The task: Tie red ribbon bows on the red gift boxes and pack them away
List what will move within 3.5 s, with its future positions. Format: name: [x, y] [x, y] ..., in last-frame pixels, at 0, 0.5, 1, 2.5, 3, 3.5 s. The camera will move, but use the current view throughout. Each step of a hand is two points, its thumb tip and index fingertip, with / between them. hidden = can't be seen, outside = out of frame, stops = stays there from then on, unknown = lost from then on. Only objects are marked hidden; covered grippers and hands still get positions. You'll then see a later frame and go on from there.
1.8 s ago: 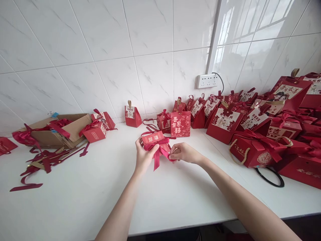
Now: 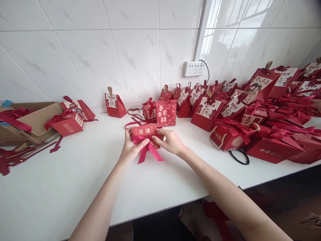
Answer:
red gift box with ribbon bow: [145, 136] [146, 135] [147, 135] [148, 135] [149, 135] [154, 139]
left hand: [148, 139]/[136, 128] [142, 136]/[132, 130] [138, 134]/[135, 138] [138, 134]/[134, 138] [138, 133]/[136, 137] [138, 134]/[139, 136]
right hand: [153, 137]/[157, 140] [154, 137]/[157, 140] [154, 136]/[159, 140] [156, 130]/[159, 137] [159, 127]/[164, 134] [162, 149]/[158, 119]

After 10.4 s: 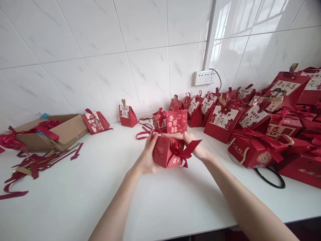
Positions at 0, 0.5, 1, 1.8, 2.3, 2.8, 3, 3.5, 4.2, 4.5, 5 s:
red gift box with ribbon bow: [168, 151] [157, 141] [157, 142] [157, 142] [157, 142] [157, 142] [157, 142] [157, 141] [157, 138] stops
left hand: [167, 165]/[156, 133] [164, 152]/[152, 135] [142, 145]/[145, 135] [137, 142]/[137, 152] [131, 140]/[134, 145] [145, 140]/[146, 139] [149, 142]/[147, 143] [156, 148]/[154, 152] [155, 141]/[154, 145] [149, 138]/[151, 143] [157, 148]/[154, 152]
right hand: [180, 132]/[166, 140] [169, 139]/[163, 132] [166, 145]/[166, 134] [165, 142]/[169, 140] [165, 143]/[168, 140] [164, 143]/[168, 142] [164, 144]/[168, 141] [164, 144]/[172, 144] [163, 145]/[168, 149] [164, 144]/[168, 149] [163, 150]/[165, 156]

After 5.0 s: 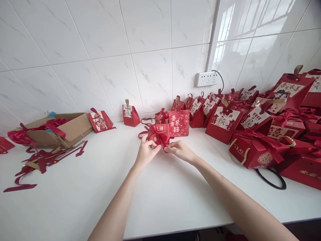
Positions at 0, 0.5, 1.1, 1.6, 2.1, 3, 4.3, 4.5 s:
red gift box with ribbon bow: [160, 135] [160, 136] [164, 135] [164, 142] stops
left hand: [159, 146]/[156, 150] [163, 145]/[161, 146] [160, 142]/[155, 141] [148, 136]/[150, 135] [151, 135]/[151, 136] [157, 141]/[156, 144] [167, 149]/[157, 138] [154, 138]/[153, 145]
right hand: [165, 148]/[167, 155] [163, 151]/[169, 158] [173, 136]/[174, 136] [175, 133]/[172, 137] [174, 132]/[172, 136] [168, 139]/[170, 135] [173, 133]/[174, 140] [173, 133]/[173, 139]

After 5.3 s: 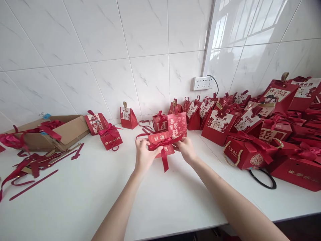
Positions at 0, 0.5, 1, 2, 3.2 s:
right hand: [171, 134]/[169, 139] [171, 132]/[170, 139] [169, 142]/[170, 148] [164, 169]/[169, 179] [176, 141]/[175, 146]

